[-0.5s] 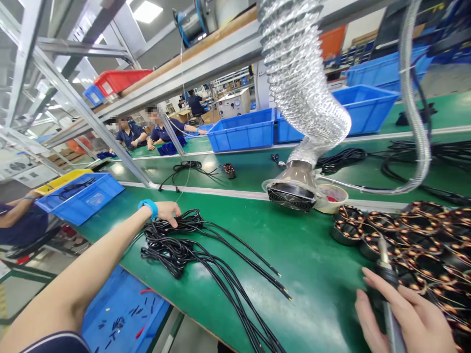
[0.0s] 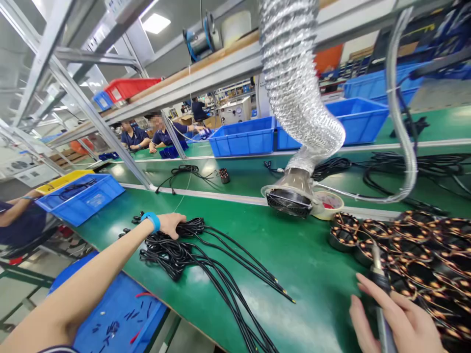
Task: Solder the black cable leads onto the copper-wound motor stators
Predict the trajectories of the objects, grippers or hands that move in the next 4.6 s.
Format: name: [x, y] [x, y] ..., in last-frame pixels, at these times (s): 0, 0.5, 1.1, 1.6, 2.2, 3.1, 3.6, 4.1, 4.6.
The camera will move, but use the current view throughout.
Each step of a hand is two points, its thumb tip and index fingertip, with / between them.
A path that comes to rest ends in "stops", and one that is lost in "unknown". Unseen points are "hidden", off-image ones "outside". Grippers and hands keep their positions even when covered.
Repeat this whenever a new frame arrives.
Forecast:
grey soldering iron: hidden hidden [402, 320] [417, 333] [381, 326] [288, 259] [286, 254] [288, 255] [292, 257]
black bundled cable: [188, 227] [189, 201] [193, 212] [190, 213] [190, 218] [192, 217] [192, 213] stops
copper-wound motor stator: hidden hidden hidden hidden [369, 309] [278, 257] stops
left hand: [178, 238]/[185, 227] [181, 211]/[186, 203] [233, 249]/[227, 255] [261, 262]/[258, 261] [273, 269]/[269, 272] [265, 235]/[261, 246] [272, 239]/[268, 251] [271, 238]/[266, 247] [264, 237]/[263, 243]

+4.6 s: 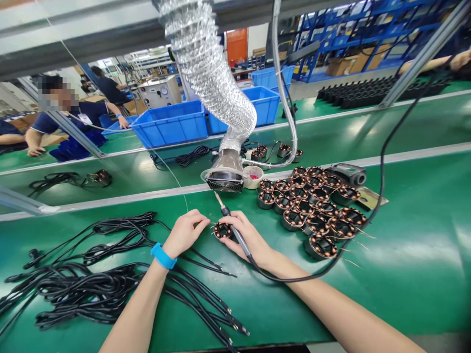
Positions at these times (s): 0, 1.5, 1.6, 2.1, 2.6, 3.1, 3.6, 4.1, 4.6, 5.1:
grey soldering iron: [234, 227] [228, 220] [225, 218] [225, 224] [228, 222] [222, 227] [222, 227] [233, 223] [244, 232] [252, 225]
left hand: [209, 220]/[210, 225] [204, 228]/[208, 228] [204, 228]/[207, 233] [208, 231]/[206, 239] [207, 224]/[207, 229] [213, 237]/[207, 244] [211, 229]/[210, 237] [207, 220]/[205, 225] stops
right hand: [224, 239]/[220, 222] [216, 228]/[211, 213] [214, 225]/[209, 212] [214, 231]/[210, 218] [214, 229]/[214, 215] [213, 231]/[206, 219] [217, 229]/[206, 218] [225, 220]/[218, 210] [227, 224]/[221, 227] [235, 217]/[228, 220]

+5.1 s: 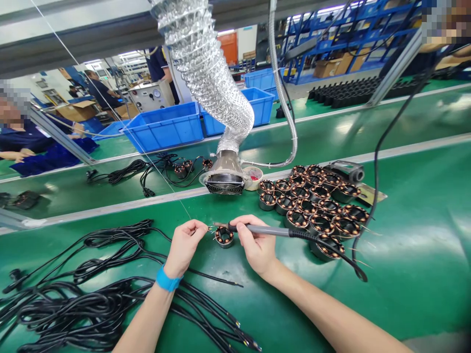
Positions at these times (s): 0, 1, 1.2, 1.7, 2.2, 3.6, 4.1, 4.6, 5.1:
grey soldering iron: [258, 229] [230, 230] [222, 229] [222, 236] [241, 231] [240, 236] [222, 235] [222, 238] [231, 232]
copper-wound motor stator: [224, 235] [218, 237] [214, 238] [213, 237] [218, 236] [218, 236] [215, 236] [215, 237] [221, 236]
left hand: [209, 226]/[208, 231] [208, 228]/[208, 235] [209, 231]/[209, 238] stops
right hand: [239, 222]/[232, 226] [222, 228]/[213, 217] [216, 230]/[204, 216] [217, 237]/[204, 224] [231, 228]/[224, 223] [230, 231]/[221, 225] [217, 236]/[204, 224] [217, 241]/[204, 229] [225, 234]/[215, 221]

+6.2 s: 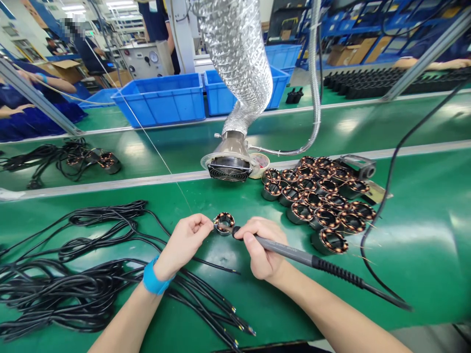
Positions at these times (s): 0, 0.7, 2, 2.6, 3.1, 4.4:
grey soldering iron: [271, 245] [271, 238] [279, 239] [287, 242] [286, 241] [338, 259]
black bundled cable: [106, 214] [106, 214] [108, 215] [114, 217] [114, 216] [106, 226]
copper-wound motor stator: [224, 224] [224, 224] [224, 224] [224, 224] [224, 224] [203, 187]
left hand: [217, 222]/[212, 231] [217, 222]/[213, 231] [216, 221]/[211, 229] [220, 223]/[215, 228] [217, 217]/[214, 222] [194, 179]/[192, 188]
right hand: [247, 233]/[237, 240] [248, 227]/[237, 235] [256, 225]/[244, 230] [263, 226]/[251, 231] [262, 225]/[249, 231] [329, 258]/[325, 236]

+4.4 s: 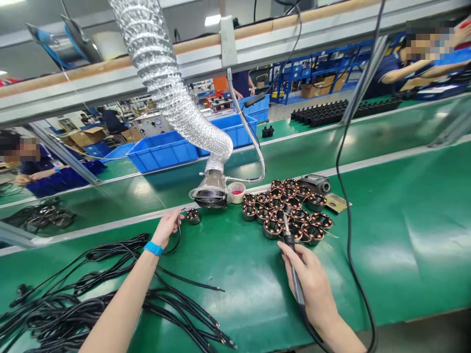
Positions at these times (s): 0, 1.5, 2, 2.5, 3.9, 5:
grey soldering iron: [293, 263] hidden hidden [218, 252] [219, 244] [220, 243]
copper-wound motor stator: [273, 228] hidden hidden [211, 252] [209, 245] [206, 240]

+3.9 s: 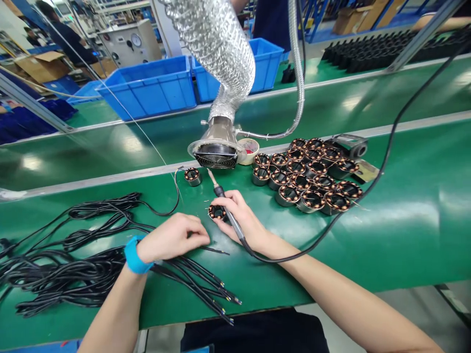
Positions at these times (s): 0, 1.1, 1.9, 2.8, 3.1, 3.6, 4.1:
grey soldering iron: [228, 211] [234, 213] [231, 214] [232, 211] [229, 215] [255, 208] [249, 210]
left hand: [211, 239]/[209, 242] [208, 225]/[211, 226] [212, 220]/[208, 222] [214, 218]/[211, 224] [212, 212]/[209, 218] [206, 198]/[203, 204] [206, 197]/[203, 203]
right hand: [219, 220]/[212, 204] [221, 219]/[217, 210] [219, 219]/[214, 211] [219, 215]/[214, 205] [219, 215]/[211, 207] [237, 202]/[229, 201] [232, 204]/[224, 205]

